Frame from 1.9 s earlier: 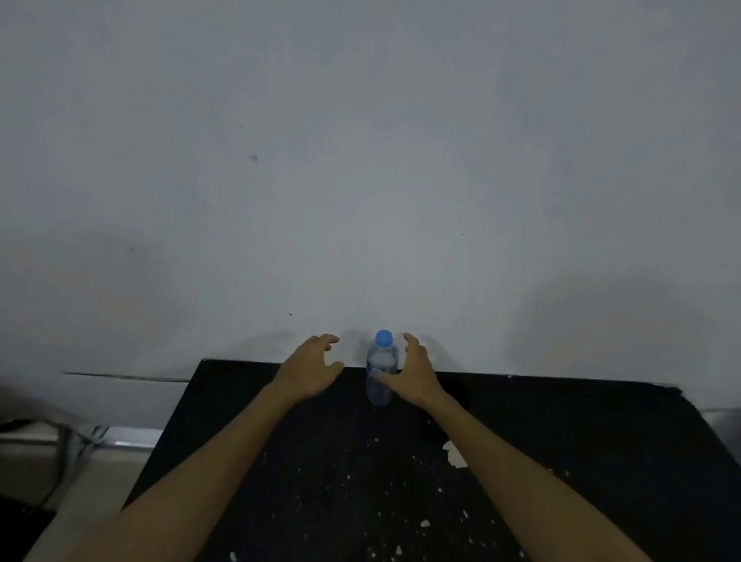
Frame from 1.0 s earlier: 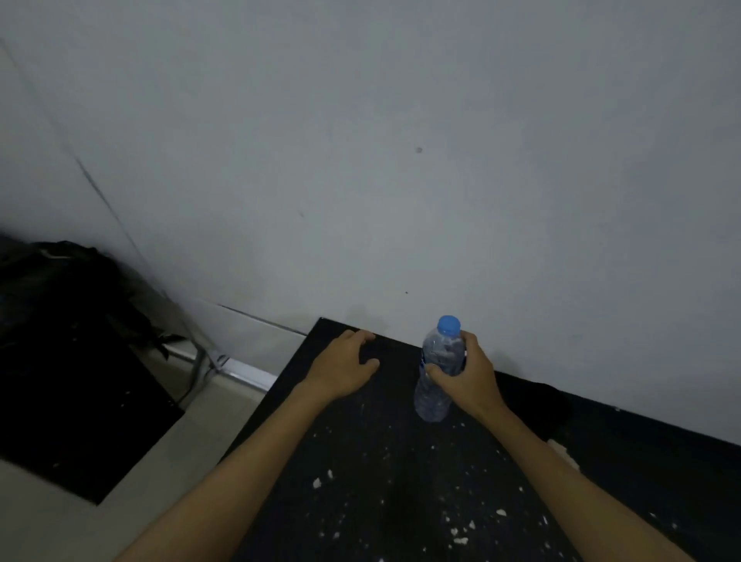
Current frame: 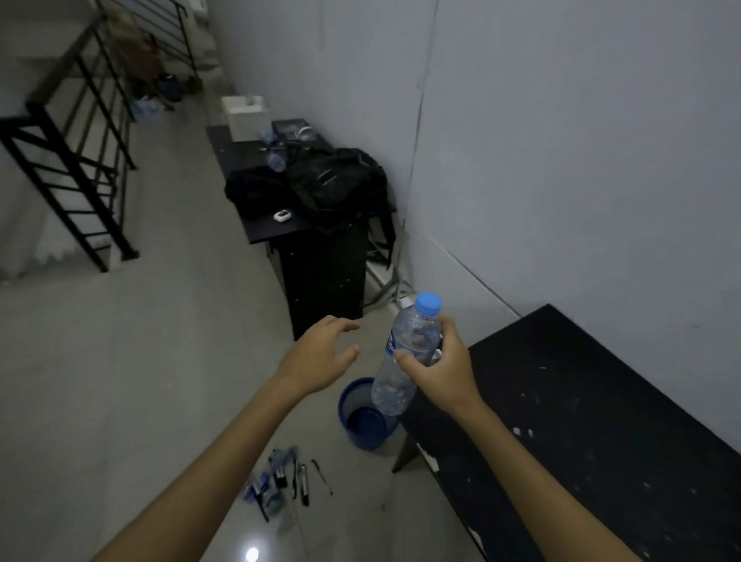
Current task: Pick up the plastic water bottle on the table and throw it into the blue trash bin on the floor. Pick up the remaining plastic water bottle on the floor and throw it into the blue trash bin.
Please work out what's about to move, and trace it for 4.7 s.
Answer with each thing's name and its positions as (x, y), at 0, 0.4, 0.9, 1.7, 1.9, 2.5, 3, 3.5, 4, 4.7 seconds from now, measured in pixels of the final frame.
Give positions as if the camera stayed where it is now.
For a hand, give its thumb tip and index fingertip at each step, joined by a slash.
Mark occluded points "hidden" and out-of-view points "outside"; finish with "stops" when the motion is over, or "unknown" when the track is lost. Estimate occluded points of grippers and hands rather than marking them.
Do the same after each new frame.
clear water bottle with blue cap: (406, 356) (343, 386) (347, 411) (355, 415) (358, 424) stops
small crushed bottle with lavender cap: (281, 459) (281, 459) (281, 459) (281, 459) (281, 459) (274, 470) (291, 437) (363, 400) hidden hidden
small crushed bottle with lavender cap: hidden hidden (247, 483) (247, 483) (247, 483) (245, 488) (259, 462) (321, 430) (362, 417) hidden
left hand: (360, 343)/(359, 320) (306, 380)/(306, 361) (315, 419)/(315, 406) (299, 437)/(298, 424) (273, 440)/(271, 428) (251, 488)/(242, 470) (266, 459)/(256, 447) (331, 421)/(322, 403) (374, 415)/(368, 389) (307, 429)/(302, 409)
right hand: (398, 353)/(415, 320) (326, 390)/(342, 358) (332, 419)/(344, 396) (340, 421)/(350, 403) (311, 428)/(315, 409) (286, 467)/(272, 456) (298, 443)/(294, 426) (360, 411)/(368, 398) (385, 410)/(396, 397) (313, 453)/(309, 439)

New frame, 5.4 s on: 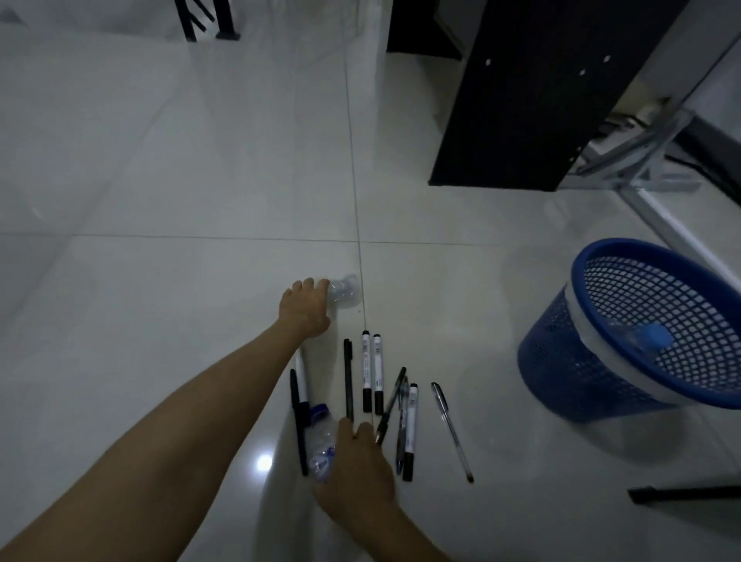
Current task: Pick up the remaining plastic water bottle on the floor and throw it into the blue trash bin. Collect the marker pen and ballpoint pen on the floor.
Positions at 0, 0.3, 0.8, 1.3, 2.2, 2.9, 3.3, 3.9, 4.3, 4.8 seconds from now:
crumpled clear bottle with blue cap: (333, 293) (328, 308) (414, 245) (642, 211) (627, 321) stops
green-labelled bottle with purple cap: (326, 458) (374, 433) (595, 266) outside hidden hidden hidden hidden hidden hidden
bunch of white markers and black pens: (347, 380) (347, 380) (347, 380) (347, 380) (347, 380) (347, 380) (300, 412) (301, 385) (329, 389) (324, 375)
bunch of clear ballpoint pens and markers: (408, 426) (408, 426) (408, 426) (408, 426) (408, 426) (447, 415) (442, 400) (426, 418) (445, 422) (421, 417)
left hand: (324, 316)/(323, 283) (314, 320)/(306, 296) (414, 259)/(402, 231) (674, 234)/(647, 198) (574, 268)/(566, 224) (300, 372)/(282, 359) (296, 405)/(285, 396) (312, 377)/(300, 379) (340, 392)/(326, 394) (335, 372)/(322, 372)
right hand: (322, 475)/(339, 419) (359, 446)/(376, 384) (567, 285)/(610, 225) (735, 298)/outside (619, 297)/(637, 248) (452, 436)/(452, 418) (438, 420)/(441, 412) (410, 418)/(418, 421) (433, 411)/(427, 413) (407, 419)/(414, 419)

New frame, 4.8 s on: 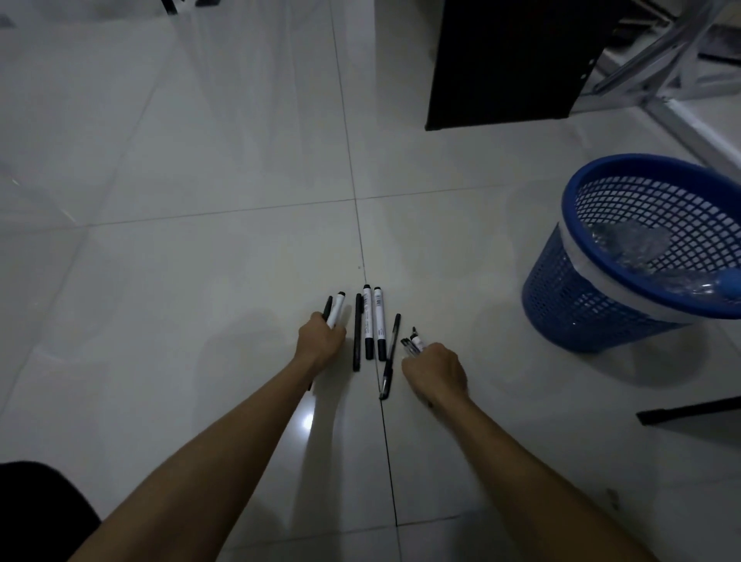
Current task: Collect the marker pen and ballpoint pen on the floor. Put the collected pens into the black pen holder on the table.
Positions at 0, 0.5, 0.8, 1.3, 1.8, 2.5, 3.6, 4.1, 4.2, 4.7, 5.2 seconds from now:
bunch of white markers and black pens: (329, 329) (346, 327) (350, 333) (341, 314) (356, 316) (336, 328) (370, 181) hidden hidden hidden hidden
bunch of clear ballpoint pens and markers: (423, 359) (432, 349) (412, 344) (402, 355) (431, 341) (433, 329) (609, 15) hidden hidden hidden hidden
left hand: (338, 325)/(327, 327) (357, 334)/(345, 335) (363, 345)/(348, 342) (351, 318)/(345, 320) (367, 321)/(354, 327) (342, 322)/(343, 328) outside/(426, 8) unknown
right hand: (409, 362)/(418, 362) (418, 350)/(419, 351) (393, 336)/(402, 336) (388, 347)/(401, 343) (421, 327)/(419, 330) (435, 327)/(449, 321) (508, 4)/(533, 28) unknown

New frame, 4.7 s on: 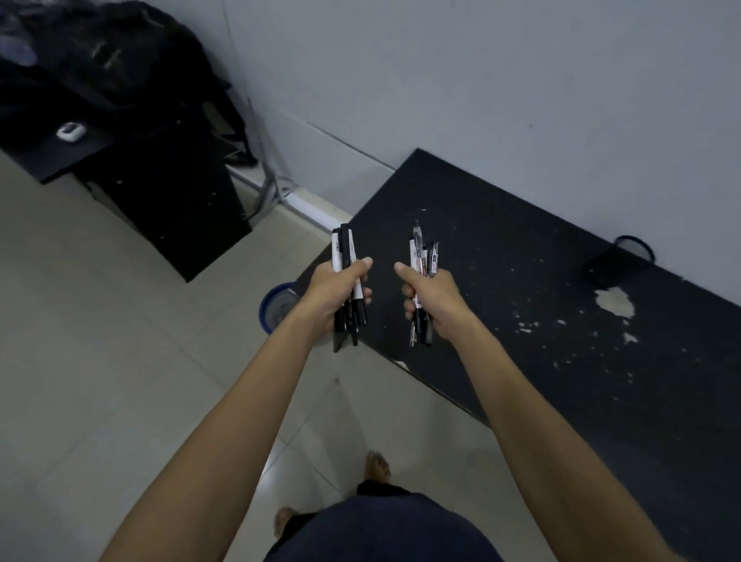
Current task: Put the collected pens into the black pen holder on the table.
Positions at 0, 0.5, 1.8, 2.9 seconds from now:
bunch of white markers and black pens: (348, 282) (481, 254) (609, 220) (641, 241)
bunch of clear ballpoint pens and markers: (421, 286) (558, 278) (678, 237) (650, 251)
left hand: (369, 258)/(363, 270) (508, 241)/(502, 249) (619, 218)/(616, 215) (643, 240)/(652, 232)
right hand: (394, 266)/(405, 279) (537, 253)/(545, 269) (667, 224)/(665, 232) (660, 245)/(659, 241)

